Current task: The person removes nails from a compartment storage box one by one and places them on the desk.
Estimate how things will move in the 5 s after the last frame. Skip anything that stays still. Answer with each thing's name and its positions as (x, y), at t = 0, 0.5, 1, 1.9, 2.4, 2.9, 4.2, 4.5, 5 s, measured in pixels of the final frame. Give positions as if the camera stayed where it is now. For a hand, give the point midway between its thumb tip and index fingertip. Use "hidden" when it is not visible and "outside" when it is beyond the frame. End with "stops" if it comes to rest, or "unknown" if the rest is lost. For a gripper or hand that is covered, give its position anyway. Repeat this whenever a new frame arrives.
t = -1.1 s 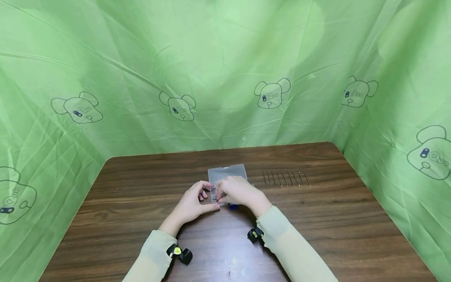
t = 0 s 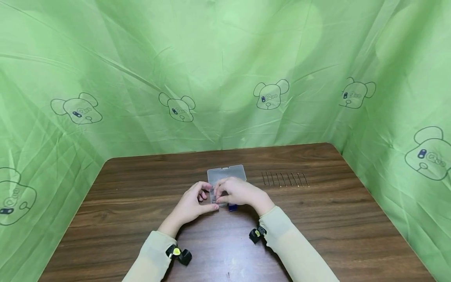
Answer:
thin metal nail: hidden (219, 187) (238, 178) (268, 195) (268, 196) (266, 198) hidden hidden (265, 195)
right hand: (216, 202) (218, 191) (242, 180) (269, 196) (268, 197) (267, 195) (217, 199) (217, 202) (216, 203)

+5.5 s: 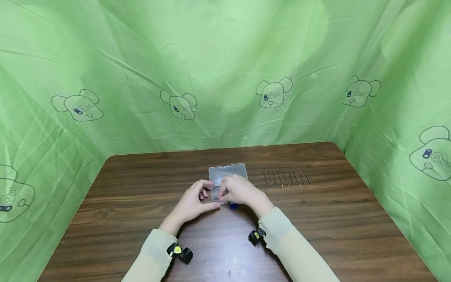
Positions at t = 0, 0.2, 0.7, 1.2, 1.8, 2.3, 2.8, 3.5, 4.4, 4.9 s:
thin metal nail: hidden hidden hidden hidden (221, 187) (234, 173) (263, 178) (273, 195) stops
right hand: (217, 202) (217, 202) (218, 202) (217, 202) (217, 192) (234, 175) (262, 176) (273, 193) (274, 195) (261, 189)

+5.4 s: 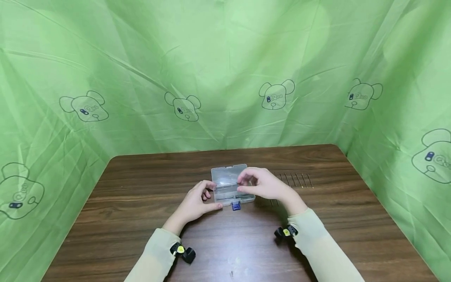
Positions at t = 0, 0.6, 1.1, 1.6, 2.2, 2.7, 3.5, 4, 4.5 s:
right hand: (238, 188) (223, 196) (221, 201) (221, 201) stops

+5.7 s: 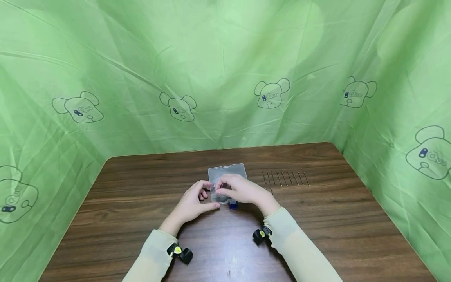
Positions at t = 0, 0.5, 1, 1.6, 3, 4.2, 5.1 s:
thin metal nail: (217, 190) (227, 184) (259, 181) (282, 195) (278, 195) (277, 198) hidden
right hand: (215, 193) (228, 186) (260, 182) (280, 190) (278, 193) (253, 184) (238, 191)

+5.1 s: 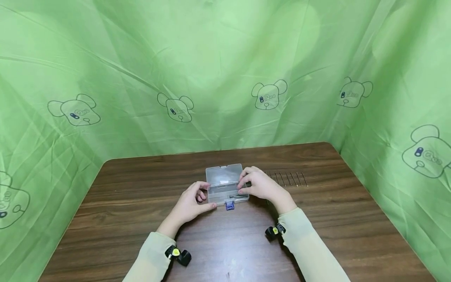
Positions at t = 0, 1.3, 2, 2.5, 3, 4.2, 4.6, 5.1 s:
thin metal nail: hidden hidden hidden (236, 194) (233, 191) (284, 190) (284, 195) (284, 198)
right hand: (237, 193) (236, 198) (236, 198) (237, 199) (235, 195) (282, 187) (284, 194) (284, 195)

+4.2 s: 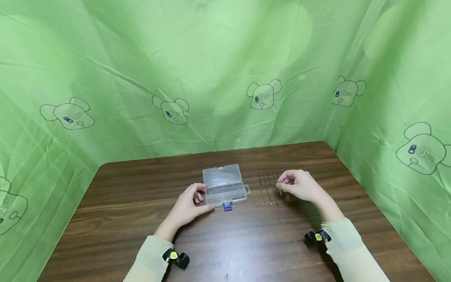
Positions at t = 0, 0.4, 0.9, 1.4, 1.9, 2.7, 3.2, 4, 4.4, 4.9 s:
thin metal nail: (280, 190) (281, 195) (281, 197) (281, 199) (281, 199) hidden hidden hidden hidden hidden
right hand: (278, 186) (281, 193) (281, 194) (277, 191) (256, 182) (232, 190) (231, 196) stops

